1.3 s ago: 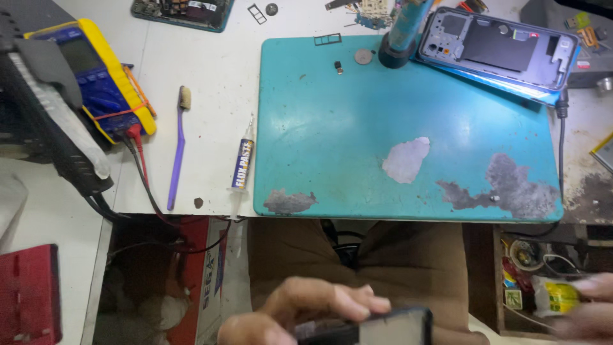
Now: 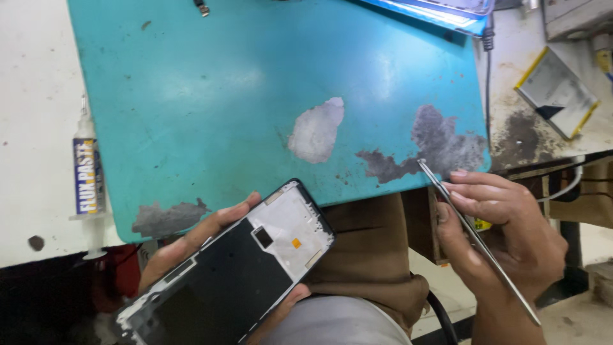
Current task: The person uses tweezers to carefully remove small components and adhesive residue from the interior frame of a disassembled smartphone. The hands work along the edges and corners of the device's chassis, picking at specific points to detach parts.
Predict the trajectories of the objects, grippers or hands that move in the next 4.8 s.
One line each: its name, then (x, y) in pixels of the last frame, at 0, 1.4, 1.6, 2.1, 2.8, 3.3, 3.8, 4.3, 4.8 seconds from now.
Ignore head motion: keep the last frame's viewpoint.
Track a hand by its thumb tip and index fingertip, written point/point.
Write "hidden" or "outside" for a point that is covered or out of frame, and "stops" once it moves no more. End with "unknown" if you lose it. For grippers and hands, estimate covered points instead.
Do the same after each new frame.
black and silver smartphone frame: (230, 278) (193, 264) (189, 248) (191, 239) (190, 248) (185, 235) (180, 229) (188, 233) (186, 235)
metal tweezers: (479, 242) (371, 238) (374, 239) (375, 240) (375, 241) (356, 238) (344, 241) (361, 245) (362, 240)
left hand: (305, 295)/(251, 218) (261, 284)/(200, 203) (250, 281)/(206, 186) (220, 256)/(210, 188) (200, 222)/(221, 188) (244, 279)/(201, 181) (232, 279)/(198, 180) (232, 282)/(202, 180) (234, 284)/(200, 181)
right hand: (444, 199)/(461, 202) (333, 234)/(343, 217) (338, 234)/(346, 217) (343, 237)/(347, 218) (345, 245)/(347, 218) (324, 238)/(333, 214) (312, 249)/(330, 230) (328, 245)/(338, 227) (323, 241)/(335, 221)

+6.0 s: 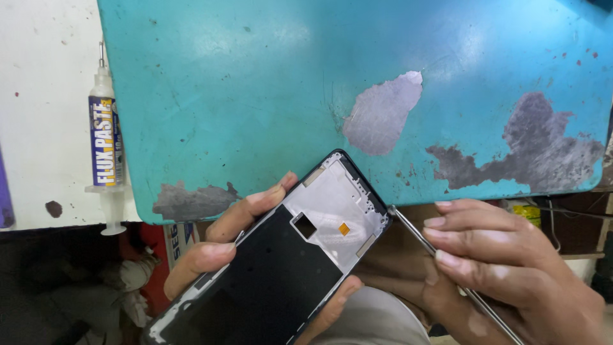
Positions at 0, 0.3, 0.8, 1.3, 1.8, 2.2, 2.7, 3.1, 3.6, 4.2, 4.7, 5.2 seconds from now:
black and silver smartphone frame: (271, 271) (272, 261) (273, 258) (265, 255) (266, 258) (265, 259) (265, 256) (263, 258) (261, 252) (256, 254) (243, 253) (229, 260)
metal tweezers: (462, 284) (454, 276) (452, 274) (445, 270) (440, 269) (438, 268) (446, 267) (448, 262) (442, 256) (430, 263) (407, 248) (394, 247)
left hand: (358, 275)/(249, 220) (361, 275)/(249, 221) (357, 277)/(248, 221) (355, 267)/(257, 195) (351, 270)/(261, 189) (356, 272)/(251, 213) (352, 261)/(259, 192) (351, 269)/(256, 195) (346, 281)/(237, 215) (342, 275)/(240, 227) (323, 279)/(217, 242) (317, 274)/(194, 245)
right hand: (424, 275)/(447, 258) (410, 274)/(437, 253) (413, 269)/(439, 253) (414, 257)/(429, 243) (406, 244)/(430, 240) (405, 237)/(433, 233) (409, 221)/(439, 228) (413, 220)/(444, 228) (410, 220)/(439, 220) (391, 231)/(416, 229) (365, 205)/(390, 214) (358, 218)/(375, 211)

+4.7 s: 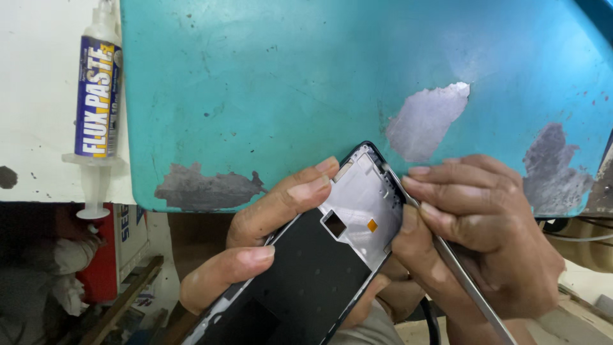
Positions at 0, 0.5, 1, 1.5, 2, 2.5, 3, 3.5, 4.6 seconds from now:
black and silver smartphone frame: (299, 261) (284, 272) (296, 263) (287, 278) (303, 280) (307, 275) (307, 282) (314, 286) (325, 299)
metal tweezers: (455, 266) (446, 265) (453, 263) (446, 254) (459, 269) (487, 254) (487, 267) (472, 275) (486, 296)
left hand: (381, 295)/(280, 248) (381, 291)/(261, 251) (369, 297)/(273, 248) (347, 296)/(263, 252) (346, 304)/(278, 257) (317, 305)/(280, 259) (408, 288)/(282, 246) (421, 286)/(288, 251) (411, 318)/(306, 270)
right hand: (405, 217)/(442, 231) (402, 230)/(430, 226) (409, 220)/(440, 229) (383, 192)/(422, 206) (390, 202)/(431, 217) (407, 179)/(443, 188) (405, 195)/(449, 210) (408, 207)/(448, 226) (417, 216)/(459, 238)

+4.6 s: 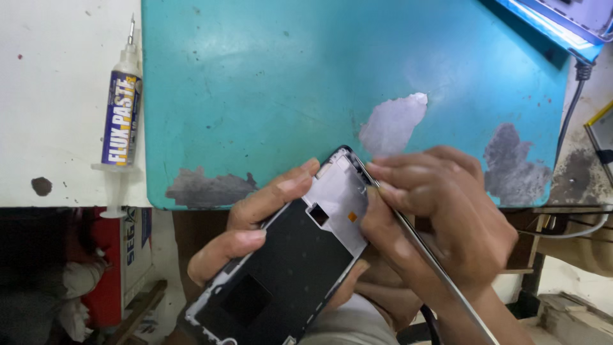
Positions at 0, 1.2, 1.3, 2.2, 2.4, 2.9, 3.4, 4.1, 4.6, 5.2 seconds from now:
black and silver smartphone frame: (287, 251) (301, 331) outside outside (364, 326) (328, 143) (328, 143) (328, 143) (328, 143) (335, 143)
metal tweezers: (426, 252) (588, 343) outside outside outside outside outside outside outside outside
left hand: (368, 277)/(270, 227) (384, 305)/(281, 311) outside outside/(396, 316) outside/(320, 252) (412, 294)/(436, 220) (409, 332)/(419, 323) (385, 342)/(408, 295) outside/(406, 308) (322, 219)/(332, 59)
right hand: (371, 195)/(401, 206) (498, 281)/(530, 299) (573, 312)/(598, 317) outside (593, 331)/(609, 326) outside outside outside outside (527, 343)/outside

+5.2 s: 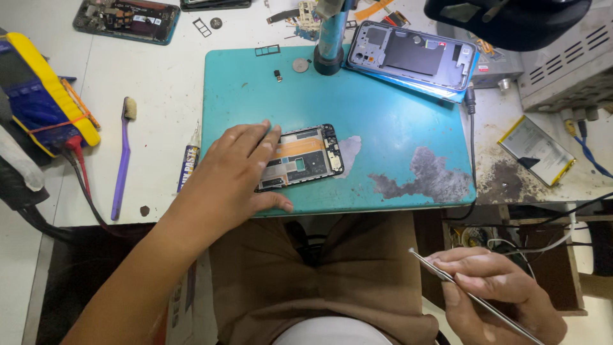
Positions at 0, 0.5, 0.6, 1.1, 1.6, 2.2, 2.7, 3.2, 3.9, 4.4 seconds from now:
black and silver smartphone frame: (287, 158) (299, 253) (322, 261) (304, 243) (309, 248) stops
metal tweezers: (474, 297) (477, 280) (452, 268) (364, 222) (333, 207) (338, 213) (346, 221) (345, 228) (346, 227) (349, 230)
left hand: (292, 207)/(277, 121) (309, 286)/(313, 205) (318, 292)/(337, 226) (289, 275)/(327, 226) (290, 274)/(330, 234) (291, 275)/(331, 235) (292, 277)/(330, 235) (292, 274)/(322, 228) (286, 277)/(325, 236) (288, 277)/(327, 236)
right hand: (445, 278)/(465, 272) (456, 266)/(464, 252) (424, 255)/(432, 239) (336, 222)/(342, 202) (310, 205)/(318, 193) (316, 203)/(325, 197) (329, 212)/(334, 207) (334, 225)/(340, 207) (335, 223)/(331, 207) (337, 227)/(331, 211)

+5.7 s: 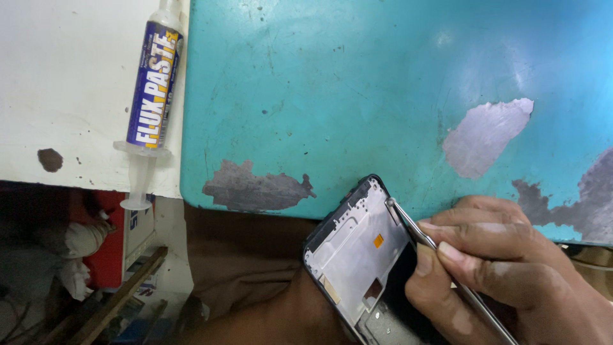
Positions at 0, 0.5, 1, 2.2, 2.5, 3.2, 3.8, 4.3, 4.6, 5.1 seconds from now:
metal tweezers: (457, 281) (455, 283) (456, 295) (465, 311) (464, 314) (450, 297) (426, 262) (412, 237) (414, 239) (460, 310)
left hand: outside/(394, 241) outside/(395, 241) outside/(395, 235) outside/(388, 220) outside/(392, 224) outside/(390, 221) outside/(389, 219) outside/(396, 227) outside/(398, 223) outside/(397, 221)
right hand: (414, 250)/(449, 247) (419, 259)/(458, 261) (416, 271)/(449, 275) (419, 274)/(452, 278) (414, 277)/(442, 275) (434, 284)/(446, 278) (440, 304)/(435, 272) (451, 305)/(438, 266) (451, 302)/(436, 261) (415, 275)/(434, 271)

